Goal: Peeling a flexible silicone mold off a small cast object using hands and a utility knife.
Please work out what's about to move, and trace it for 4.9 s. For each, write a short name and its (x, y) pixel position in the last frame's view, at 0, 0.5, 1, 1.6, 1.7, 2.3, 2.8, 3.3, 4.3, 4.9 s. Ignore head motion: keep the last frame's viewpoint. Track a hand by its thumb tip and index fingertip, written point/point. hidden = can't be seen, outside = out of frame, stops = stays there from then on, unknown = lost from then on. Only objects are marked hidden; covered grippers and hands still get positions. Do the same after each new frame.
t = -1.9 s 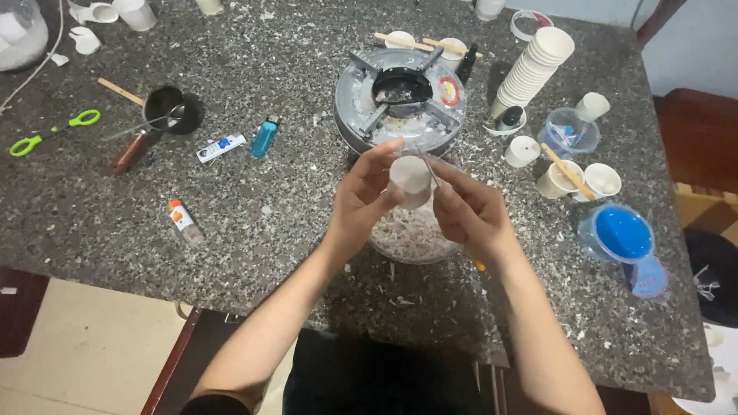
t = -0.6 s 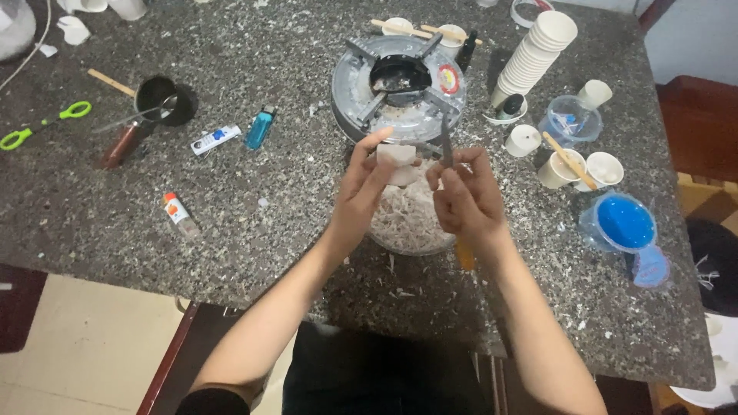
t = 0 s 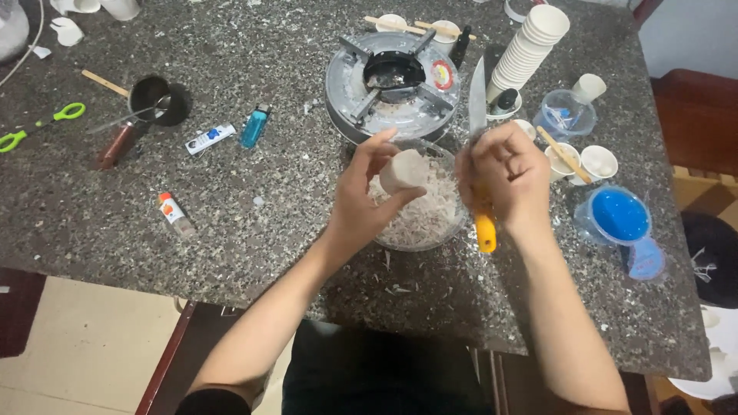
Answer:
knife with yellow-orange handle: (481, 161) (451, 184) (432, 211) (429, 203) (439, 204) (433, 208) (434, 212) (428, 216) (432, 207) (434, 216)
left hand: (424, 193)/(397, 138) (427, 195)/(401, 149) (395, 180)/(409, 132) (404, 189)/(409, 141) (407, 178)/(416, 139) (405, 177)/(392, 132) (409, 185)/(390, 133) (406, 184)/(386, 133) (411, 187)/(408, 143) (408, 186)/(403, 137)
right hand: (480, 146)/(474, 149) (451, 165)/(423, 145) (412, 204)/(405, 157) (398, 191)/(407, 165) (434, 171)/(422, 148) (424, 198)/(411, 158) (426, 207)/(407, 160) (424, 210)/(409, 154) (426, 203)/(416, 163) (424, 213)/(408, 155)

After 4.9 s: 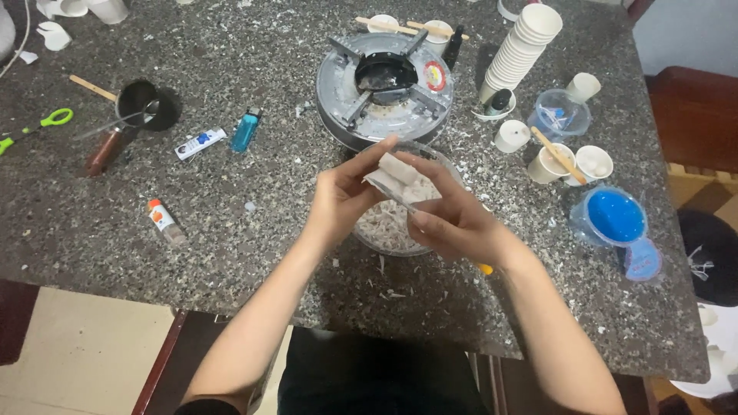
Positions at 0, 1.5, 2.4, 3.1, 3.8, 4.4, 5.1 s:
left hand: (398, 190)/(392, 141) (394, 190)/(397, 143) (400, 192)/(395, 139) (393, 185)/(392, 140) (390, 190)/(391, 140) (378, 185)/(379, 152) (391, 196)/(392, 162)
right hand: (414, 218)/(397, 159) (419, 208)/(405, 170) (421, 208)/(406, 165) (416, 216)/(399, 164) (418, 204)/(401, 167) (409, 213)/(391, 168) (417, 217)/(403, 179)

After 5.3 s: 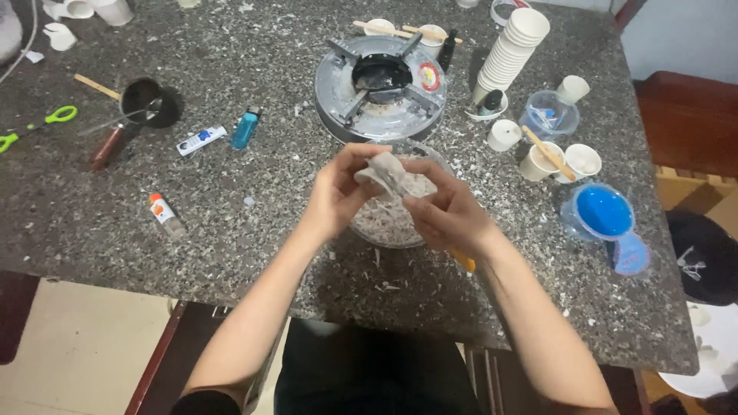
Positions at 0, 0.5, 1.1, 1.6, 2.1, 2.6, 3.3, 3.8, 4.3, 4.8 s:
small whitish cast piece: (381, 172) (400, 155) (401, 159) (404, 161) (403, 160) (397, 154) (397, 157) (393, 154) (398, 159) (399, 156)
knife with yellow-orange handle: (419, 212) (430, 193) (429, 196) (433, 192) (434, 197) (430, 197) (433, 201) stops
left hand: (387, 185)/(388, 149) (404, 160)/(406, 124) (409, 176)/(410, 137) (409, 177)/(408, 130) (409, 176)/(408, 124) (400, 165)/(401, 115) (390, 165)/(397, 123) (399, 164)/(399, 128) (406, 168)/(404, 132) (408, 166)/(412, 129)
right hand: (410, 200)/(398, 172) (420, 181)/(408, 137) (420, 185)/(406, 142) (423, 178)/(410, 150) (424, 183)/(406, 145) (423, 188)/(410, 145) (424, 194)/(410, 149) (419, 198)/(407, 148) (424, 195)/(410, 152) (422, 192)/(411, 144)

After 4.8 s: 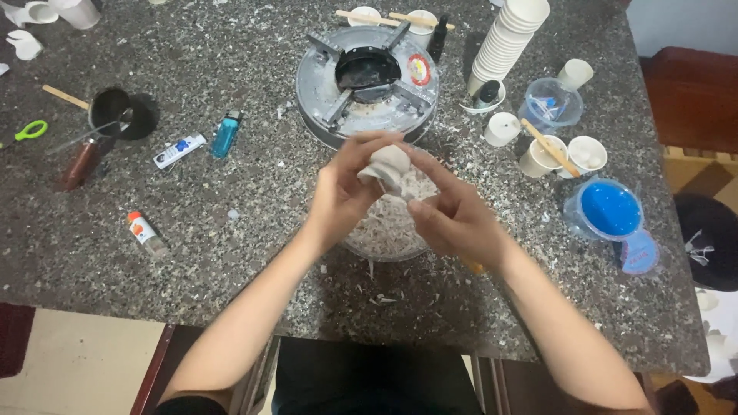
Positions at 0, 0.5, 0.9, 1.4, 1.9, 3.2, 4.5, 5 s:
small whitish cast piece: (385, 168) (385, 178) (385, 172) (387, 172) (390, 173) (390, 184) (391, 189) (382, 177)
knife with yellow-orange handle: (424, 218) (419, 220) (422, 221) (424, 214) (423, 219) (428, 229) (425, 227) (426, 234)
left hand: (395, 179)/(397, 139) (397, 189)/(405, 154) (387, 189)/(401, 141) (397, 190)/(401, 140) (396, 191)/(388, 146) (406, 196)/(400, 156) (404, 201)/(394, 164) (399, 196)/(388, 155)
right hand: (411, 208)/(397, 154) (410, 209)/(391, 166) (410, 210)/(390, 162) (413, 201)/(398, 162) (414, 211)/(396, 158) (418, 222)/(398, 162) (414, 218)/(398, 171) (415, 229)/(393, 175)

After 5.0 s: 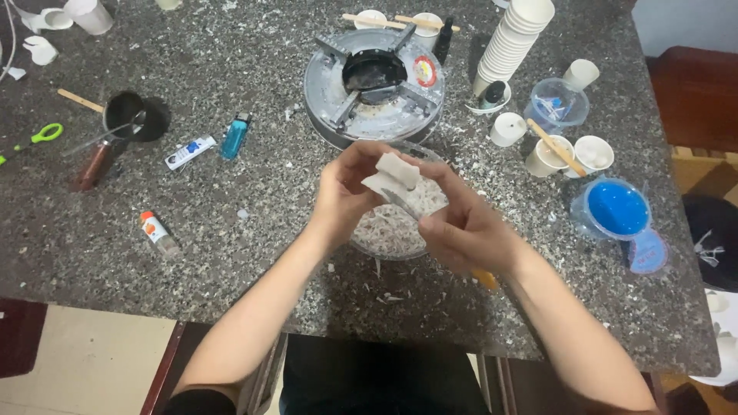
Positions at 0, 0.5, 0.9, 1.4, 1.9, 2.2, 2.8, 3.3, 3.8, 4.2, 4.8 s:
knife with yellow-orange handle: (435, 232) (436, 222) (435, 225) (437, 235) (435, 222) (444, 209) (438, 226) (438, 212) (444, 220) (442, 226) (440, 213)
right hand: (424, 227)/(403, 174) (425, 208)/(414, 176) (421, 226)/(410, 160) (429, 225)/(410, 169) (421, 216)/(411, 173) (432, 202)/(415, 155) (422, 221)/(417, 174) (419, 207)/(414, 159) (430, 201)/(412, 150) (434, 221)/(413, 171) (425, 202)/(414, 166)

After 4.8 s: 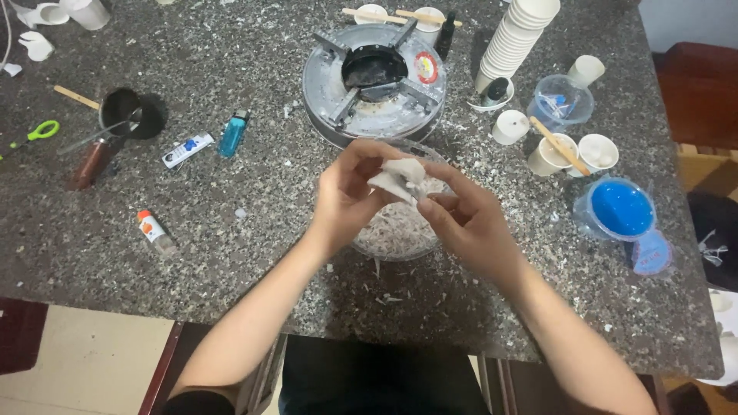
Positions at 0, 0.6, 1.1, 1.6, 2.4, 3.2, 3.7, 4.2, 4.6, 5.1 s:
knife with yellow-orange handle: (438, 216) (441, 228) (440, 213) (453, 219) (446, 225) (443, 232) (445, 233) (447, 225) (443, 231) (443, 233)
left hand: (414, 191)/(402, 158) (413, 198)/(406, 161) (413, 196)/(405, 159) (416, 197)/(416, 151) (410, 200)/(406, 160) (407, 196)/(403, 161) (410, 197)/(406, 159) (405, 192)/(404, 160) (399, 185)/(408, 164) (405, 191)/(407, 166)
right hand: (423, 204)/(412, 167) (429, 221)/(410, 168) (424, 206)/(411, 167) (435, 199)/(416, 162) (431, 212)/(415, 172) (429, 223)/(412, 171) (432, 221)/(412, 168) (433, 215)/(416, 175) (428, 225)/(413, 170) (431, 224)/(412, 176)

